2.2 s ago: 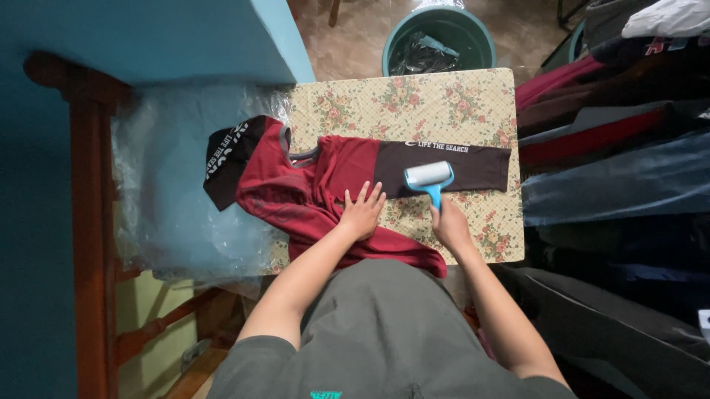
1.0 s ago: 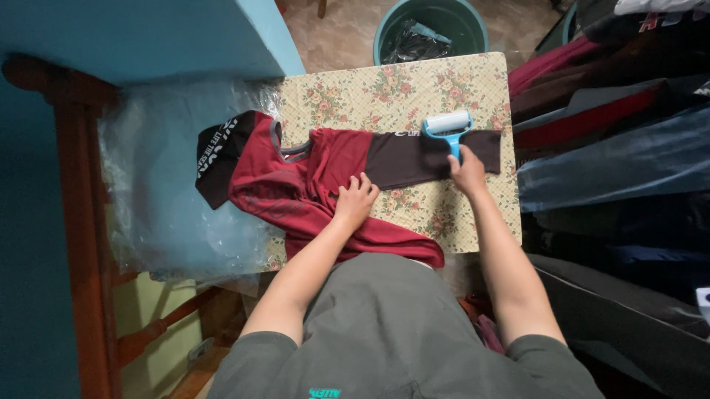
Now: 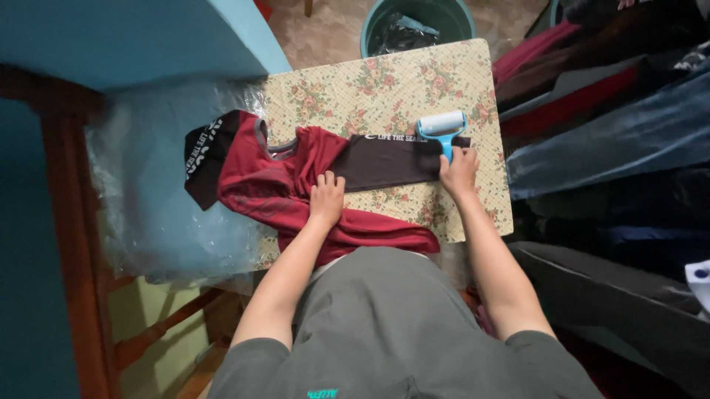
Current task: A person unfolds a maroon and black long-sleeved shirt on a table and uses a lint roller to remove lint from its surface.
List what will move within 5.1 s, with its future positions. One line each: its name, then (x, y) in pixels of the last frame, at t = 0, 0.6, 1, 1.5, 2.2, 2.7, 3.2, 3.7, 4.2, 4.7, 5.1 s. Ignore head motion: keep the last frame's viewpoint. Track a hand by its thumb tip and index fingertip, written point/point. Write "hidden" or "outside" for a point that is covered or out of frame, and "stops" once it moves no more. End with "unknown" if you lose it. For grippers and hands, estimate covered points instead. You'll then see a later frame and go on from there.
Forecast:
maroon and black long-sleeved shirt: (297, 191) (300, 192) (323, 194) (327, 199) (352, 181) (357, 182) (358, 182) (364, 180) (426, 166) stops
blue lint roller: (444, 134) (440, 148) (398, 156) (454, 113) (428, 147) (449, 136) (407, 149) (434, 135) (532, 126) (410, 127) (415, 127)
left hand: (338, 186)/(337, 180) (331, 194)/(330, 190) (351, 192)/(355, 187) (300, 197)/(290, 181) (304, 198)/(286, 188) (320, 192)/(310, 187) (327, 194)/(321, 192) (330, 193)/(328, 195) (325, 198)/(323, 197) (323, 187)/(322, 169) (321, 182)/(321, 177)
right hand: (443, 156)/(451, 149) (436, 169)/(444, 163) (401, 176)/(406, 167) (451, 141)/(455, 151) (428, 169)/(430, 165) (447, 153)/(446, 151) (413, 167)/(411, 161) (435, 158)/(436, 156) (523, 150)/(534, 148) (419, 145)/(424, 135) (423, 147)/(427, 137)

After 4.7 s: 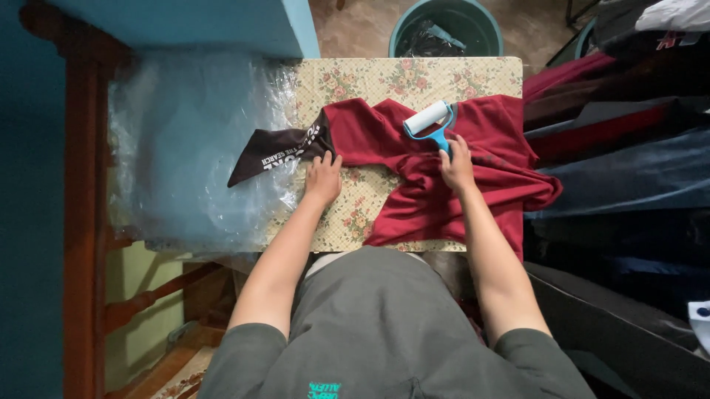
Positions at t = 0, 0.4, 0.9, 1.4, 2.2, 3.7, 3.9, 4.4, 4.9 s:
maroon and black long-sleeved shirt: (449, 172) (449, 172) (456, 171) (464, 172) (463, 175) (460, 170) (461, 170) (462, 171) (469, 168)
blue lint roller: (434, 130) (437, 131) (466, 136) (491, 144) (413, 133) (429, 114) (426, 114) (431, 113) (471, 105)
left hand: (338, 177)/(340, 158) (336, 171)/(336, 167) (318, 177)/(305, 152) (304, 161)/(299, 138) (280, 131)/(280, 127) (262, 127)/(237, 111) (259, 141)/(235, 127) (250, 139)/(242, 125) (255, 135)/(240, 116)
right hand: (440, 149)/(445, 140) (443, 152)/(448, 143) (470, 158)/(473, 152) (491, 165)/(496, 161) (416, 156)/(420, 152) (432, 138)/(438, 132) (432, 133)/(437, 125) (434, 133)/(440, 127) (465, 126)/(473, 125)

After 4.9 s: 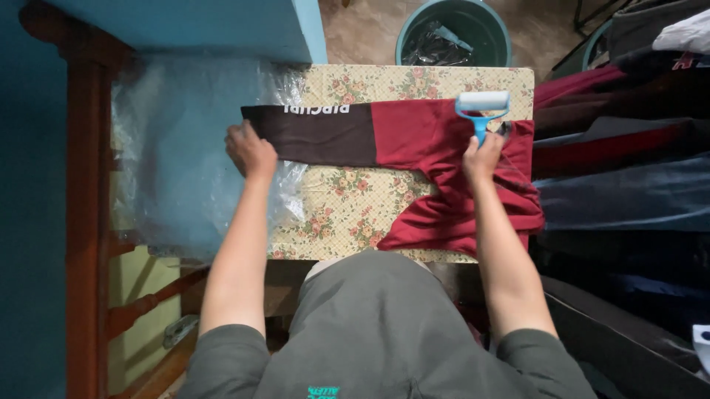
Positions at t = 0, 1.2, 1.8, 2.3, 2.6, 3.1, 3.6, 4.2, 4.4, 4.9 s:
maroon and black long-sleeved shirt: (479, 183) (471, 172) (471, 172) (471, 172) (469, 171) (481, 174) stops
blue lint roller: (481, 115) (371, 161) (357, 139) (349, 116) (389, 117) (440, 132) (366, 146) (345, 161) (346, 132) (328, 151)
left hand: (261, 141)/(246, 122) (364, 203)/(363, 174) (363, 206)/(360, 185) (363, 204)/(361, 176) (358, 192)/(349, 164) (375, 202)/(368, 172) (372, 209)/(366, 180) (370, 213)/(364, 188) stops
right hand: (474, 136)/(483, 136) (371, 180)/(379, 178) (356, 166)/(366, 160) (351, 139)/(357, 134) (393, 141)/(395, 131) (438, 155)/(444, 150) (366, 169)/(373, 167) (346, 182)/(354, 176) (345, 154)/(353, 148) (327, 172)/(337, 166)

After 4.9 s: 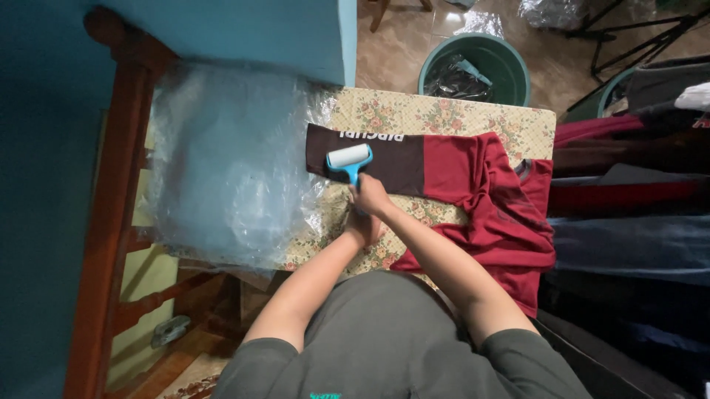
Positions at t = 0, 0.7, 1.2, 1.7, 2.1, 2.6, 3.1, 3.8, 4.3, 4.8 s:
maroon and black long-sleeved shirt: (501, 206) (493, 214) (444, 175) (352, 143) (352, 143) (349, 144) (378, 179) (387, 185) (394, 200) (412, 184)
blue lint roller: (352, 166) (466, 174) (487, 191) (410, 186) (348, 178) (228, 175) stops
left hand: (385, 229)/(382, 206) (380, 202)/(374, 181) (220, 69)/(229, 61) (353, 175)/(354, 172) (352, 192)/(346, 189) (233, 185)/(226, 184) (336, 209)/(316, 185) (338, 206)/(336, 204) (346, 201)/(333, 187) (349, 178)/(339, 154)
right hand: (349, 186)/(358, 182) (461, 199)/(461, 192) (478, 214)/(480, 208) (406, 211)/(406, 202) (359, 218)/(360, 201) (444, 202)/(451, 175) (457, 277)/(461, 268) (449, 218)/(444, 207) (434, 215)/(450, 193) (506, 159)/(528, 151)

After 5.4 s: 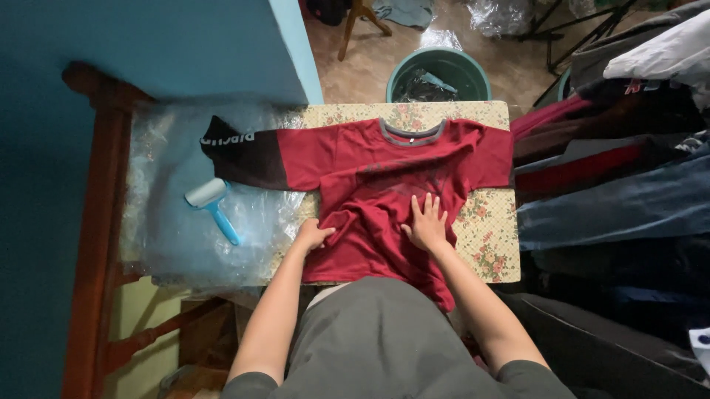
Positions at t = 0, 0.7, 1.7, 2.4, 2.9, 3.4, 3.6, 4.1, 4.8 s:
maroon and black long-sleeved shirt: (390, 188) (390, 192) (389, 200) (375, 188) (380, 187) (382, 181) stops
left hand: (337, 232)/(326, 231) (328, 255)/(319, 249) (325, 192)/(313, 183) (328, 172)/(311, 156) (341, 171)/(329, 145) (341, 181)/(331, 153) (358, 222)/(352, 193) (326, 239)/(300, 216) (326, 261)/(317, 259)
right hand: (402, 228)/(414, 196) (440, 239)/(449, 235) (433, 204)/(447, 180) (408, 173)/(413, 150) (431, 166)/(447, 144) (424, 156)/(450, 135) (397, 193)/(414, 166) (453, 219)/(481, 205) (458, 244)/(462, 249)

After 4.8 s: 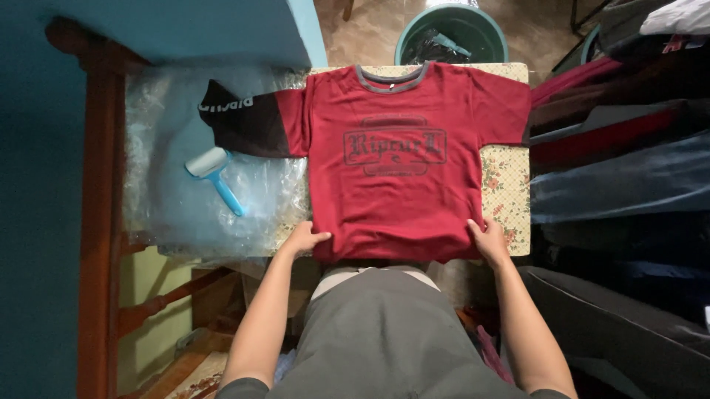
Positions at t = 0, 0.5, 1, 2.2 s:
maroon and black long-sleeved shirt: (395, 155) (395, 157) (396, 160) (412, 160)
left hand: (334, 236)/(325, 234) (323, 226)/(319, 221) (368, 234)/(366, 221) (408, 119)/(397, 86)
right hand: (470, 219)/(473, 224) (463, 234)/(482, 228) (360, 203)/(369, 197) (379, 209)/(379, 205)

